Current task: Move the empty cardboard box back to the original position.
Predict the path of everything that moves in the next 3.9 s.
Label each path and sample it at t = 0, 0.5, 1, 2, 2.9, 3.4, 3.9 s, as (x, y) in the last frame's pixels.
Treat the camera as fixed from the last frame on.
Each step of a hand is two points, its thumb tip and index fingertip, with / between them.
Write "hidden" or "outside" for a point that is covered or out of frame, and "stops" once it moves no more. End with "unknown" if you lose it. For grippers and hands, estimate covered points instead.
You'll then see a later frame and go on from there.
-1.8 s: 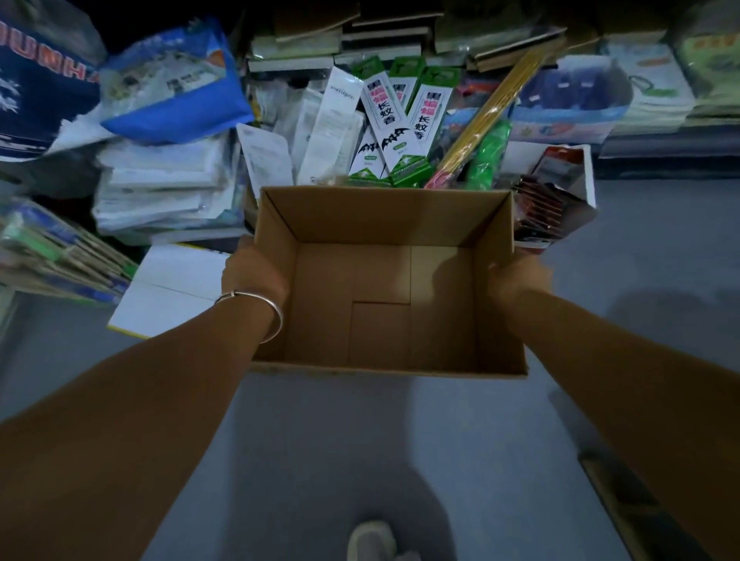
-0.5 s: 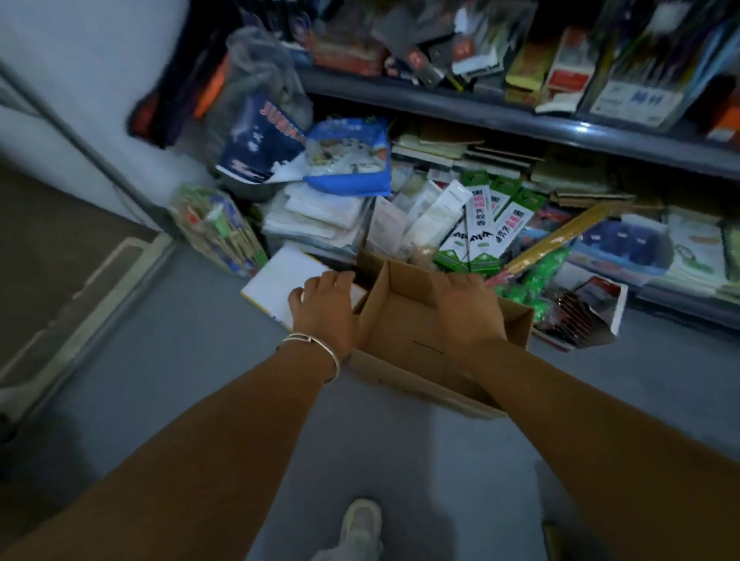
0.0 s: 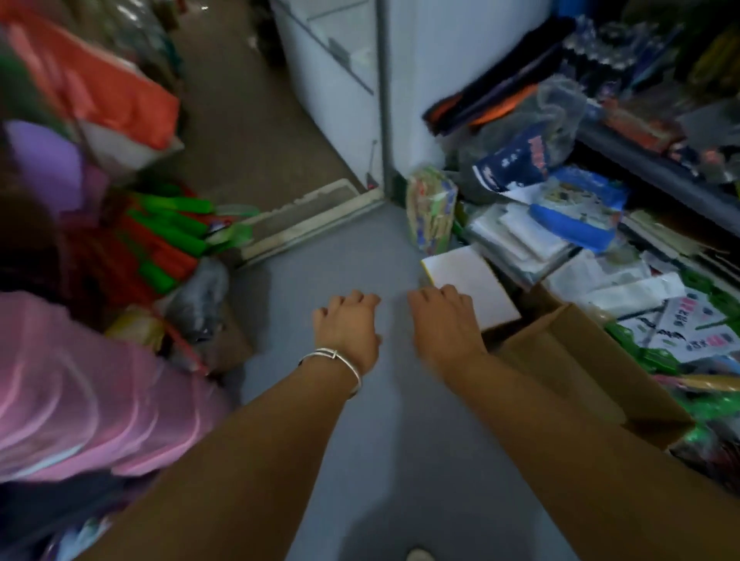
left hand: (380, 325)/(378, 285) outside outside unknown
right hand: (420, 314)/(407, 288) outside outside unknown

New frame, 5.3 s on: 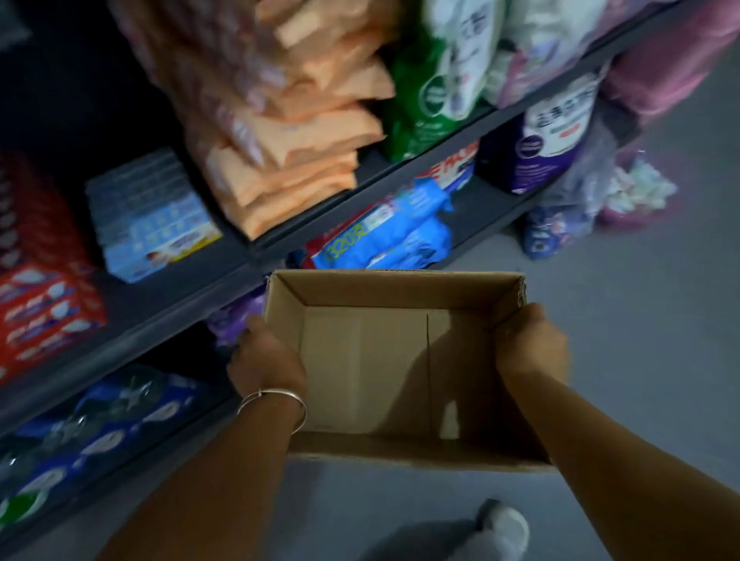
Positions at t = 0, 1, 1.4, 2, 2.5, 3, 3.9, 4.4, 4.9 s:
open brown cardboard box: (401, 368) outside outside outside outside outside outside outside outside
left hand: (262, 339)/(254, 323) outside outside outside outside outside outside outside outside
right hand: (521, 323)/(521, 325) outside outside outside outside outside outside outside outside

